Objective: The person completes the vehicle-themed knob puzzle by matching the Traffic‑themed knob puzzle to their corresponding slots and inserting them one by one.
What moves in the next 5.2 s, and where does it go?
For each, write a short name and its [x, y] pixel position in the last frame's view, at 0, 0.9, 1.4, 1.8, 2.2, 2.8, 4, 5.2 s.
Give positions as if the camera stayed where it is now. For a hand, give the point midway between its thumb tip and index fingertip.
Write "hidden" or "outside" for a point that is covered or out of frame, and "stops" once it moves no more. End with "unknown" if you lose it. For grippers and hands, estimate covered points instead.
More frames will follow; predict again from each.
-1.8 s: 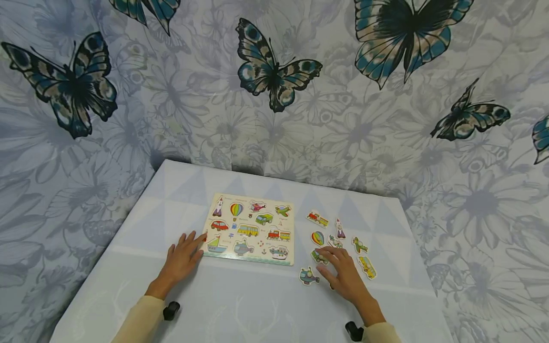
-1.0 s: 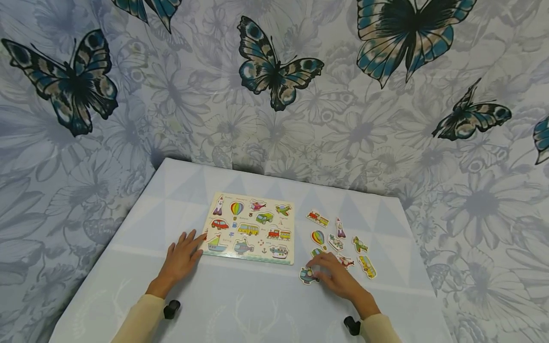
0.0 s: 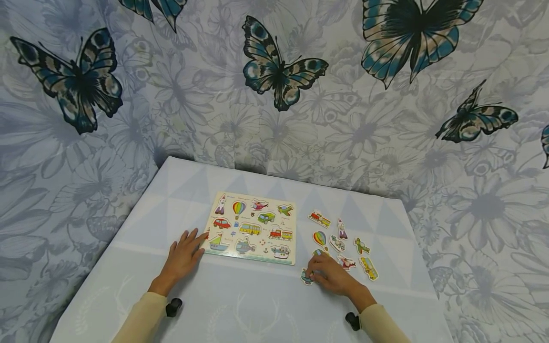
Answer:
blue submarine puzzle piece: [308, 276] [300, 267] [287, 255] [278, 250] [268, 248] [252, 246] [242, 245] [243, 246]
right hand: [308, 280] [300, 270] [288, 258] [278, 252] [268, 249] [252, 248] [239, 249] [256, 239]

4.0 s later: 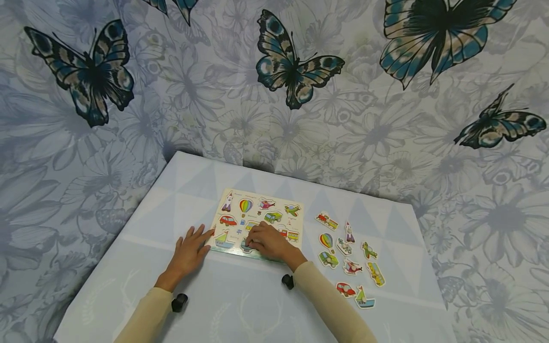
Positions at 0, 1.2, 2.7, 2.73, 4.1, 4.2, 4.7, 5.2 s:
right hand: [246, 248] [263, 239] [317, 243] [318, 244] [332, 260] [332, 261] [329, 262] [327, 264]

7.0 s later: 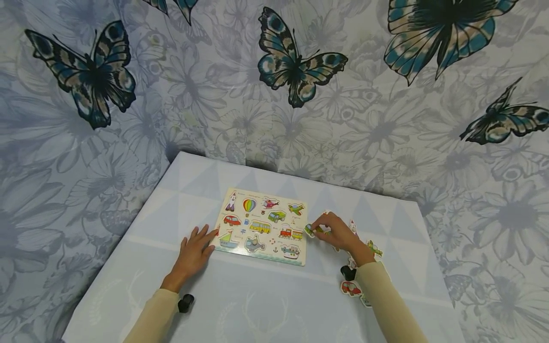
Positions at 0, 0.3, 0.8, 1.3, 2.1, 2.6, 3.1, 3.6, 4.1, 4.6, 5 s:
green truck puzzle piece: [313, 231] [308, 228] [294, 222] [279, 218] [275, 217] stops
right hand: [313, 233] [308, 230] [294, 223] [282, 219] [274, 219] [273, 219] [273, 219] [280, 218] [295, 221] [310, 225] [319, 231]

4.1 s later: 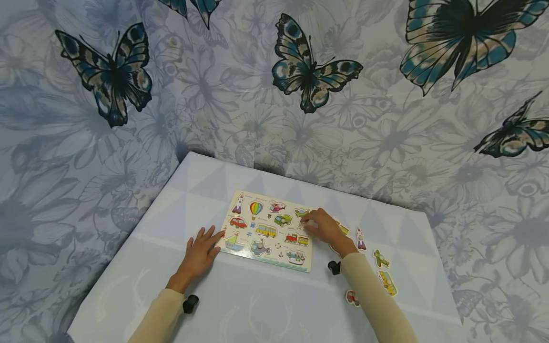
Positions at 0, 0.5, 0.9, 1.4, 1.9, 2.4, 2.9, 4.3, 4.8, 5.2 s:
rainbow hot-air balloon puzzle piece: [337, 245] [337, 245] [337, 245] [337, 245] [337, 244] [337, 245] [336, 244] [311, 225] [300, 216] [289, 215]
right hand: [302, 225] [317, 231] [326, 237] [334, 246] [336, 248] [338, 249] [336, 247] [311, 229] [298, 221] [286, 218]

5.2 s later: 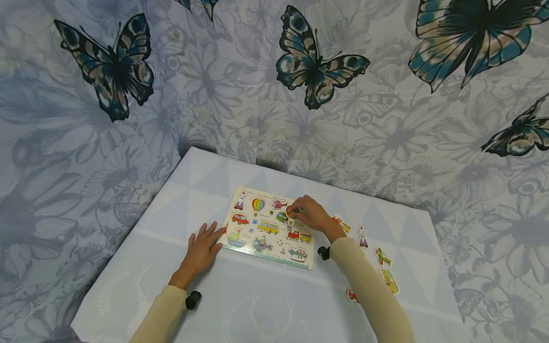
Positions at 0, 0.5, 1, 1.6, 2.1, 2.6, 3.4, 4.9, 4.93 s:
rainbow hot-air balloon puzzle piece: [292, 212] [278, 208] [264, 205] [257, 204] stops
right hand: [289, 215] [276, 211] [261, 206] [254, 205] [253, 206] [251, 207] [255, 205] [304, 206] [305, 206]

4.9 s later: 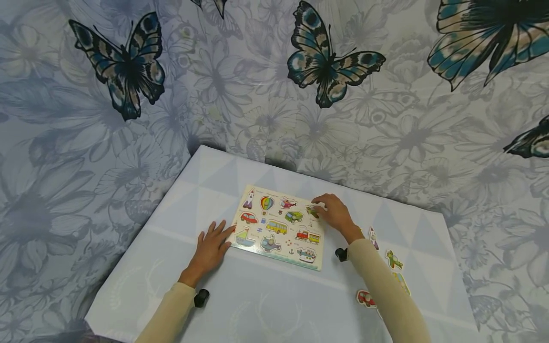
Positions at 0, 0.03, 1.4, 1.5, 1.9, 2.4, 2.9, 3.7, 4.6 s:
red and yellow train puzzle piece: [349, 225] [349, 225] [349, 225] [349, 225] [349, 224] [349, 224] [350, 224] [345, 221] [334, 218]
right hand: [313, 206] [315, 207] [348, 223] [347, 224] [349, 226] [350, 226] [350, 226] [346, 223] [333, 221]

